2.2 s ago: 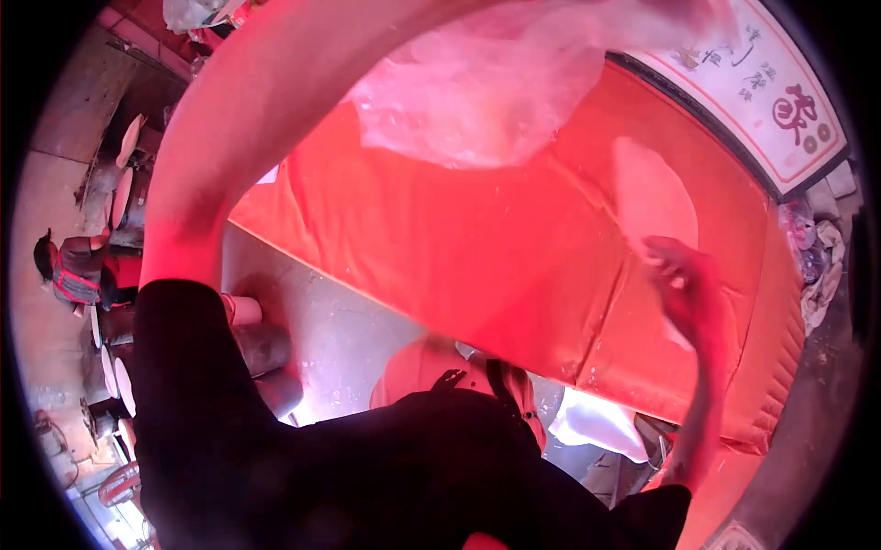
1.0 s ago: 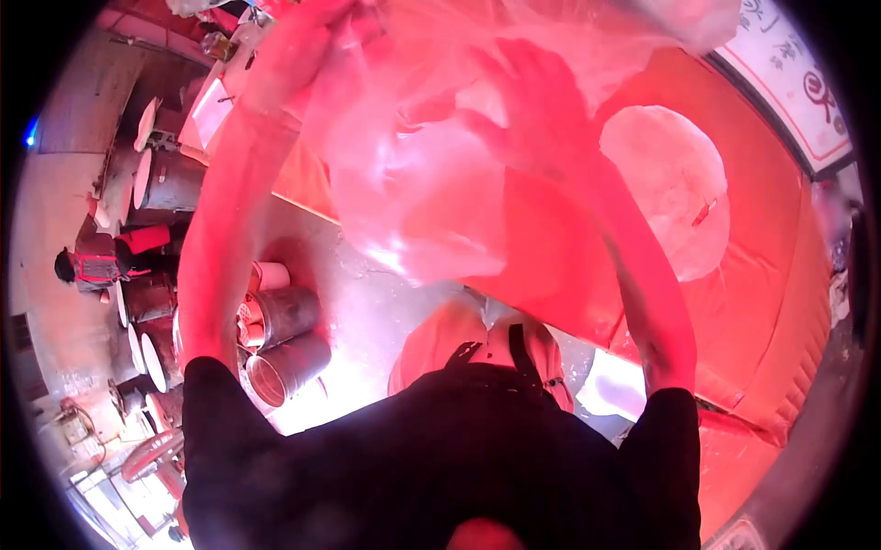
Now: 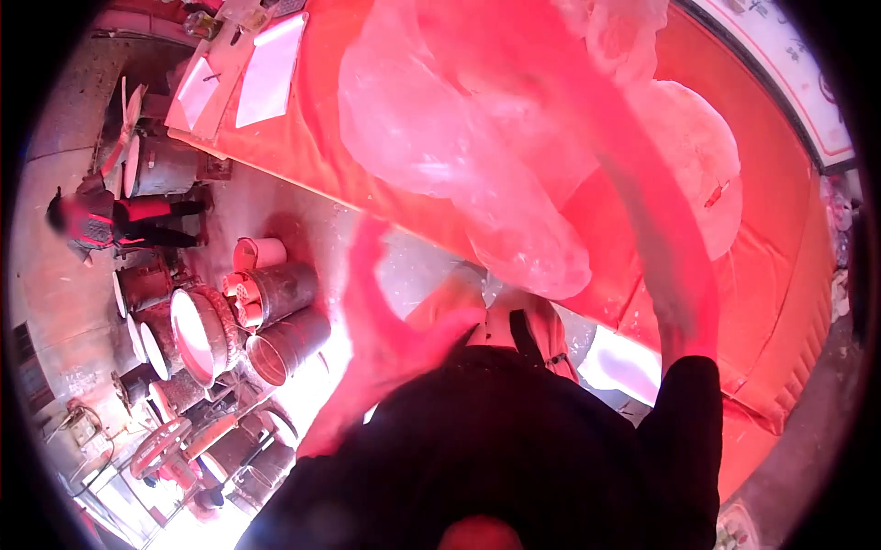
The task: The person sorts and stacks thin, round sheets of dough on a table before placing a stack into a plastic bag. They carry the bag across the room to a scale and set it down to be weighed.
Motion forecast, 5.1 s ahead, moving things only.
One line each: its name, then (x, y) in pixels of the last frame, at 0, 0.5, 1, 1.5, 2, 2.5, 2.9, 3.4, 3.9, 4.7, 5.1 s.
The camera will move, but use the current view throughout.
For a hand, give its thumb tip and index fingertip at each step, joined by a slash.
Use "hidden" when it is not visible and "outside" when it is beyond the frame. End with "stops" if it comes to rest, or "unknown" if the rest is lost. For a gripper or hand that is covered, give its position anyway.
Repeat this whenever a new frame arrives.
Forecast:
translucent plastic bag: (475, 137) (457, 169) (475, 201) (484, 196) (507, 202) (527, 197) (449, 253) (431, 202) (437, 187) (444, 156) (436, 154)
thin round torn dough sheet: (681, 168) (681, 168) (681, 168) (673, 164) (716, 164) (837, 275) (698, 120) (566, 172) (499, 95) (473, 123) (461, 123)
left hand: (479, 317)/(372, 214) (385, 235)/(403, 227) (345, 261)/(360, 257) (301, 229)/(314, 214) (314, 213)/(329, 190) (368, 178)/(400, 152) (344, 207)/(372, 169) (302, 206)/(324, 180) (289, 187)/(315, 153) (238, 181)/(265, 145) (267, 208)/(270, 167)
right hand: (455, 30)/outside (517, 153)/(519, 128) (479, 158)/(487, 129) (689, 210)/(697, 202) (763, 233)/(771, 221) (842, 332)/(847, 314) (805, 223)/(805, 186) (703, 309)/(691, 301) (428, 8)/outside (672, 109)/(666, 68) (708, 97)/(710, 81)

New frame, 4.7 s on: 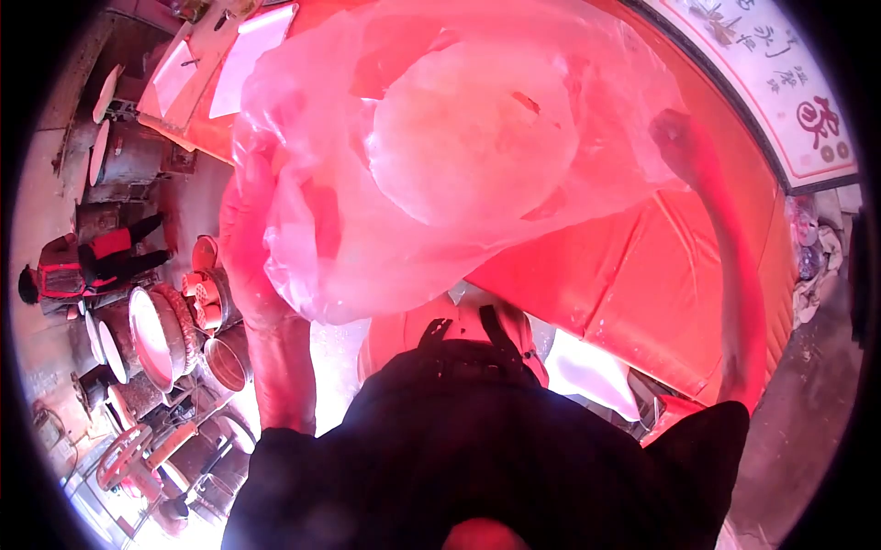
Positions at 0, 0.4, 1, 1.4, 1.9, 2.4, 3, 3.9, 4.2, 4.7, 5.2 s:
translucent plastic bag: (447, 165) (456, 163) (483, 94) (499, 99) (506, 117) (511, 118) (507, 135) (490, 154) (473, 150) (492, 152) (488, 147)
thin round torn dough sheet: (474, 135) (460, 134) (466, 121) (405, 84) hidden hidden hidden hidden hidden hidden hidden
left hand: (243, 171)/(272, 134) (268, 203)/(273, 159) (297, 1)/outside unknown
right hand: (653, 136)/(652, 98) (690, 129)/(693, 114) outside outside outside (400, 80)/(316, 9) (424, 6)/outside (523, 139)/(492, 96) (557, 82)/(538, 56) (566, 158)/(575, 151) (546, 180)/(565, 138)

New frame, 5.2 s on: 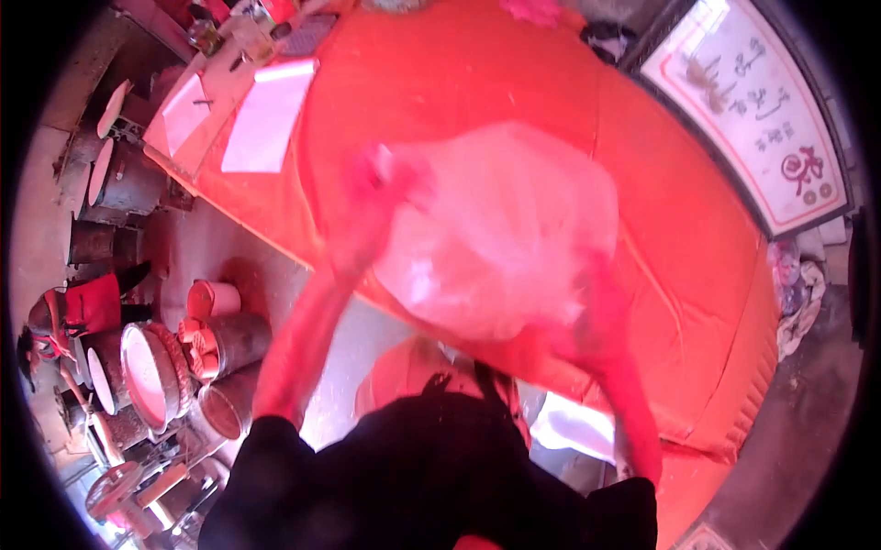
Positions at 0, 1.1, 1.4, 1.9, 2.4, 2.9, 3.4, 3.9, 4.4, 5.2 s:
translucent plastic bag: (496, 227) outside stops
left hand: (414, 168)/(418, 168) (275, 346)/(272, 339) (250, 357)/(247, 353) (197, 335)/(196, 333) (160, 285)/(161, 285) (140, 223)/(141, 224) (111, 184)/(112, 181) (118, 129)/(120, 130) (119, 107)/(123, 109) (96, 122)/(106, 119)
right hand: (569, 296)/(588, 259) (413, 95)/(417, 63) (358, 219)/(365, 185) (311, 205)/(324, 190) (153, 192)/(156, 187) (127, 149)/(125, 144) (153, 147)/(158, 141) (161, 105)/(165, 101) (129, 89)/(132, 91) (127, 79)/(129, 89)

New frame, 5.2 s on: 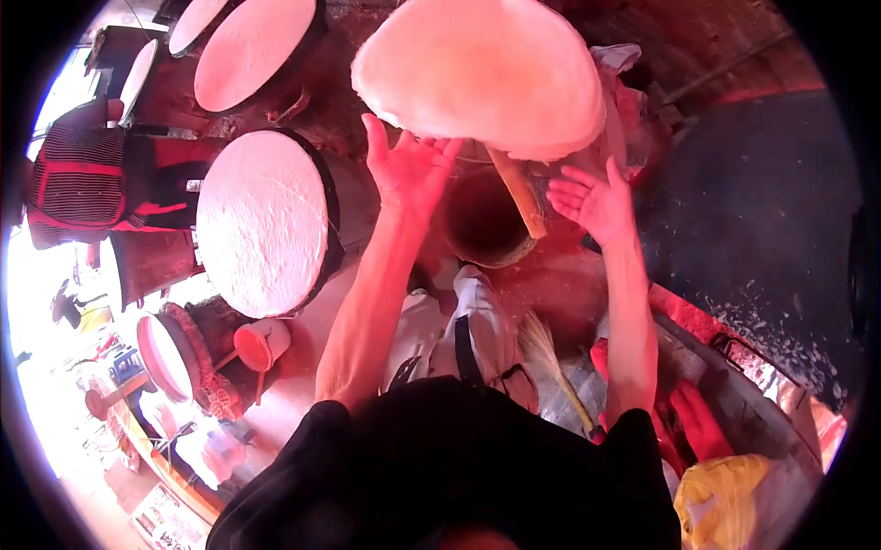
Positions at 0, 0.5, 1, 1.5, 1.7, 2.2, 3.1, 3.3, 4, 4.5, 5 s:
small stack of round dough sheets: (479, 76) (475, 83) (481, 53) (207, 318) (223, 399) (241, 439) (232, 492) (220, 487) (173, 461) (141, 425) (118, 382)
left hand: (363, 118)/(425, 102) (358, 99)/(398, 88) (360, 97)/(359, 67) (190, 420)/(182, 394) (220, 462)/(214, 446) (250, 479)/(255, 470) (250, 517)/(255, 513) (234, 510)/(239, 506) (180, 478)/(183, 473) (141, 436)/(142, 430) (114, 385)/(115, 383)
right hand: (613, 156)/(563, 173) (626, 87)/(584, 78) (578, 60)/(575, 50) (209, 316)/(206, 260) (197, 385)/(201, 356) (208, 416)/(216, 411) (207, 480)/(212, 478) (200, 473)/(204, 471) (161, 450)/(164, 446) (136, 418)/(139, 413) (119, 382)/(121, 375)

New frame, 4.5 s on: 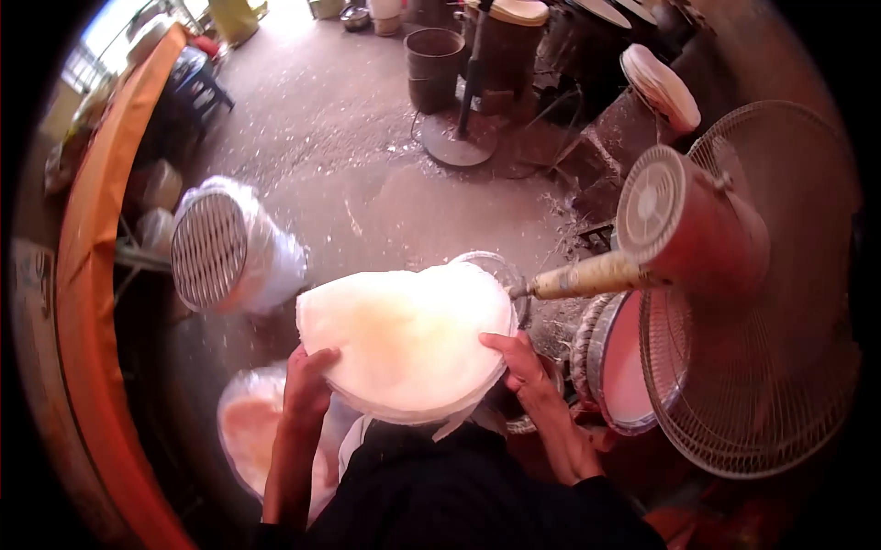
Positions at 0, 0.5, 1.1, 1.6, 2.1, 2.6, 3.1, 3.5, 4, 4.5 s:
small stack of round dough sheets: (407, 341) (484, 165) (611, 27) (674, 69) (661, 80) (662, 81) (669, 82) (667, 82) (665, 82) hidden
thick stack of round dough sheets: (661, 87) (661, 87) (661, 87) (661, 87) (661, 87) (650, 94) (657, 93) (654, 92) (653, 94) (668, 104)
left hand: (334, 353)/(340, 328) (434, 132)/(443, 138) outside/(588, 5) (652, 43)/(655, 45) (626, 72)/(627, 84) (635, 51)/(640, 77) (645, 40)/(653, 61) (635, 38)/(643, 52) (631, 37)/(639, 47) (636, 34)/(646, 47)
right hand: (486, 335)/(475, 323) (536, 203)/(538, 203) (660, 62)/(663, 72) (701, 106)/(701, 110) (657, 121)/(657, 132) (679, 112)/(678, 118) (690, 130)/(668, 115) (694, 134)/(678, 116) (707, 125)/(687, 113) (710, 115)/(697, 113)

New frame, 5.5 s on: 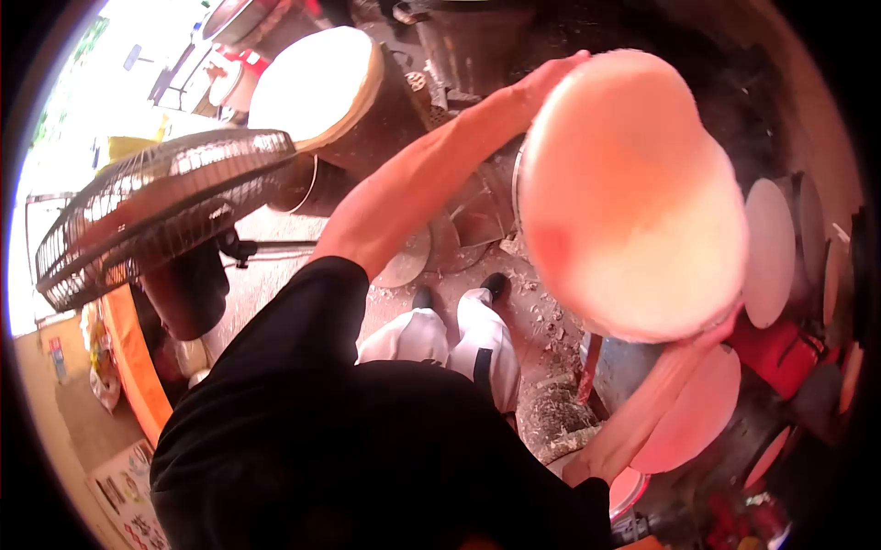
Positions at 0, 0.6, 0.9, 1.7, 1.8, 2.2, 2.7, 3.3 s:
thick stack of round dough sheets: (633, 199) (381, 326) (306, 350) (170, 338) (158, 326) (126, 268) (126, 211) (116, 129)
left hand: (582, 52)/(613, 77) (295, 304)/(315, 298) (251, 350)/(272, 338) (170, 372)/(172, 357) (157, 358)/(161, 343) (127, 301)/(131, 288) (110, 244)/(114, 234) (110, 150)/(115, 142)
right hand: (743, 298)/(722, 264) (575, 313)/(527, 284) (391, 304)/(383, 301) (171, 287)/(176, 302) (158, 275)/(163, 291) (126, 222)/(131, 236) unknown

